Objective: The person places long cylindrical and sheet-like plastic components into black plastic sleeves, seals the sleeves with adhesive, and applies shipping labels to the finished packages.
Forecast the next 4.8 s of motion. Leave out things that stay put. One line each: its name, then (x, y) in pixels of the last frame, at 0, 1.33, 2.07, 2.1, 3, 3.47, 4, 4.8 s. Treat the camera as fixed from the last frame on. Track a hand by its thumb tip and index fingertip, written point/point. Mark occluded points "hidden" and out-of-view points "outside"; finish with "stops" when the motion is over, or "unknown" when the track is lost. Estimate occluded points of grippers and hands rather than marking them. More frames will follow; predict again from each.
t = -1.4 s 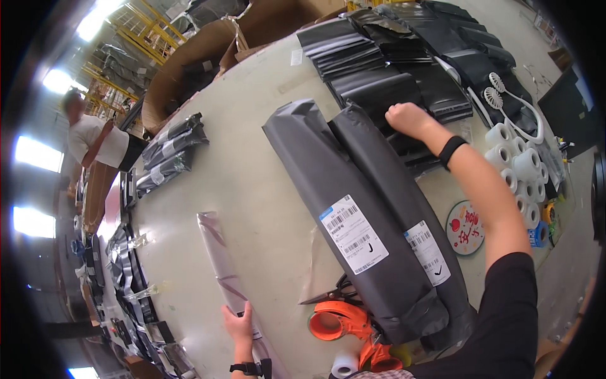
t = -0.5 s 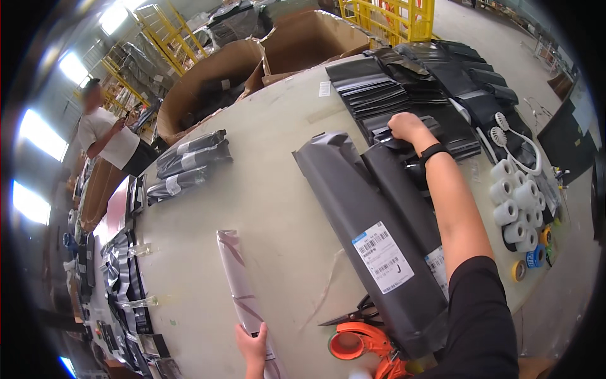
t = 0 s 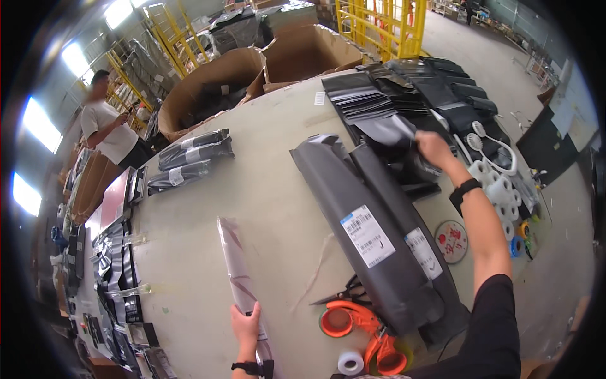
pale pink wrapped roll: (243, 294) (306, 289) (293, 299) (292, 295) (285, 374) outside (259, 373) (238, 357)
black plastic mailing sleeve: (396, 140) (215, 298) (204, 316) (203, 316) (199, 294) (195, 305) (188, 274) (178, 277)
left hand: (258, 303)/(240, 305) (210, 329)/(195, 313) (249, 371)/(239, 355) (247, 370)/(237, 354) (224, 327)/(229, 325) (224, 343)/(225, 340) (209, 314)/(211, 315) (208, 330)/(207, 329)
right hand: (420, 133)/(418, 133) (467, 315)/(472, 307) outside outside/(316, 375) outside outside outside (216, 315)/(228, 313)

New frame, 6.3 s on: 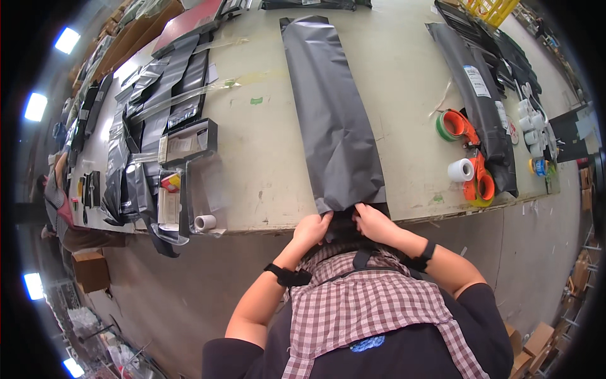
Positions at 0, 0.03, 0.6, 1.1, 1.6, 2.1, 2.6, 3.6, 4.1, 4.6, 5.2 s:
left hand: (331, 210)/(322, 233) (331, 210)/(322, 233) (317, 205)/(313, 222) (304, 209)/(300, 216) (362, 205)/(362, 197) (357, 212)/(356, 208) (250, 320)/(245, 319) (327, 143)/(330, 120) (298, 202)/(310, 189) (341, 211)/(335, 197) (303, 154)/(304, 168)
right hand: (357, 216)/(353, 209) (354, 214)/(350, 206) (321, 182)/(314, 169) (365, 197)/(367, 196) (370, 197)/(371, 206) (364, 192)/(364, 202) (376, 177)/(363, 164) (365, 184)/(346, 180) (363, 170)/(364, 183) (380, 163)/(380, 178) (374, 163)/(375, 174)

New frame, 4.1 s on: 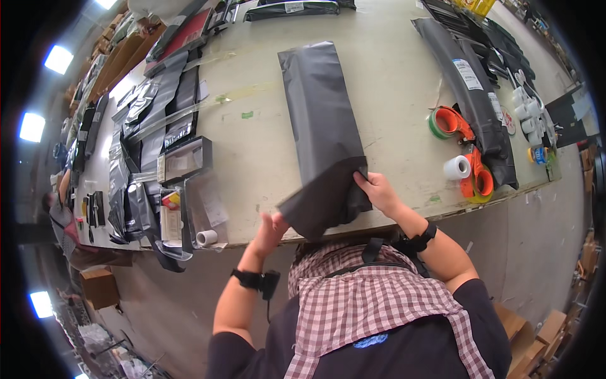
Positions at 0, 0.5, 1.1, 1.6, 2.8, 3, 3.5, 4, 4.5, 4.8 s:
black plastic mailing sleeve: (325, 128) (325, 130) (322, 128) (321, 126) (317, 143) (315, 142) (321, 139) stops
white shipping label: (207, 205) (207, 205) (207, 205) (207, 205) (218, 185) (220, 181) (318, 171) (324, 163) (316, 166) (307, 200)
left hand: (292, 214)/(304, 199) (333, 220)/(327, 206) (294, 166)/(296, 179) (297, 157)/(296, 172) (228, 202)/(225, 202) (232, 199)/(230, 193) (311, 203)/(310, 199) (312, 203)/(314, 204) (316, 204)/(317, 202) (317, 204)/(318, 206)
right hand: (354, 176)/(357, 189) (372, 168)/(373, 182) (366, 168)/(368, 179) (366, 158)/(371, 166) (322, 203)/(342, 165) (305, 196)/(311, 175) (323, 175)/(322, 172) (325, 179)/(329, 176) (328, 180)/(331, 163) (322, 205)/(312, 185)

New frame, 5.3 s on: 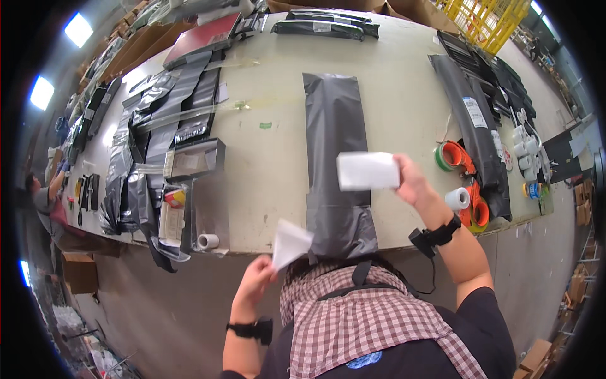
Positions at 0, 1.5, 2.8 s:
black plastic mailing sleeve: (338, 161) (365, 174) (460, 119)
white shipping label: (367, 171) (351, 180) (459, 111)
left hand: (274, 268)/(272, 267) (337, 166)/(330, 156) (442, 88)/(443, 92)
right hand: (386, 155)/(371, 155) (372, 266)/(370, 246) (468, 150)/(464, 140)

